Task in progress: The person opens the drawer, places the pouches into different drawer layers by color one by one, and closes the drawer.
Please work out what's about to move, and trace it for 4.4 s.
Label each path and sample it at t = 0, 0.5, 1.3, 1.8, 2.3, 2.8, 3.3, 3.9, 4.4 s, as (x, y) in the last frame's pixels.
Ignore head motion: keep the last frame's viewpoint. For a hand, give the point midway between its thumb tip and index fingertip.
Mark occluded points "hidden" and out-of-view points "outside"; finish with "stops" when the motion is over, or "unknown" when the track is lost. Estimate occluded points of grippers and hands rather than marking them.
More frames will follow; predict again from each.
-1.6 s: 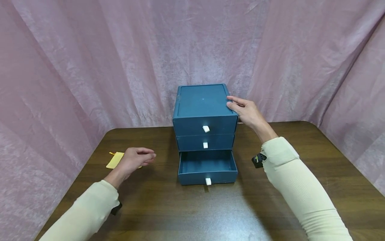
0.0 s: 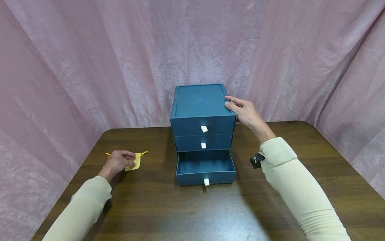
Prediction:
yellow drawstring pouch: (134, 162) (134, 163) (137, 161) (143, 154) (150, 153) (154, 155) (160, 155) (169, 157) (175, 157)
left hand: (134, 161) (135, 162) (137, 158) (140, 151) (147, 151) (151, 152) (158, 153) (167, 155) (173, 156)

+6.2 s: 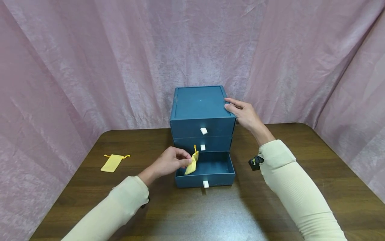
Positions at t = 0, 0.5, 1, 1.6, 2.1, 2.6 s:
left hand: (190, 162) (190, 162) (184, 161) (170, 158) (160, 157) unknown

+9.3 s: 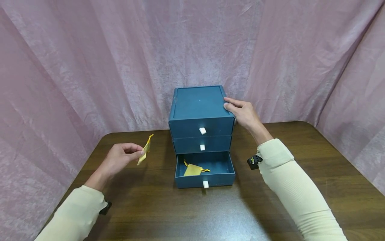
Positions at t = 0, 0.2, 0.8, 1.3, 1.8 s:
yellow drawstring pouch: (144, 153) (147, 152) (151, 153) (157, 153) hidden
left hand: (143, 152) (146, 152) (150, 153) (155, 153) unknown

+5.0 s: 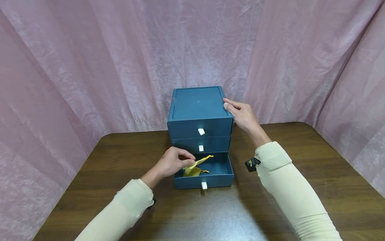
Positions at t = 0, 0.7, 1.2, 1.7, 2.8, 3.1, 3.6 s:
left hand: (193, 162) (191, 168) (195, 177) (201, 187) (206, 188) (205, 188) unknown

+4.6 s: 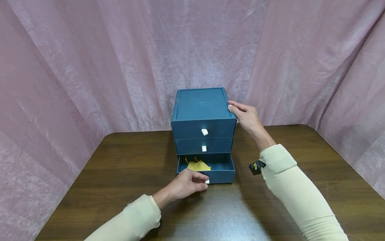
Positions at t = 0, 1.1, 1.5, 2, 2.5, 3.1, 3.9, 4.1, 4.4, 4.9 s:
blue drawer with white handle: (206, 172) (206, 170) (206, 169) (206, 168) (205, 166) (205, 164) (204, 161) (204, 161) (204, 160) hidden
left hand: (207, 183) (206, 179) (206, 178) (205, 176) (205, 174) (204, 170) (204, 166) stops

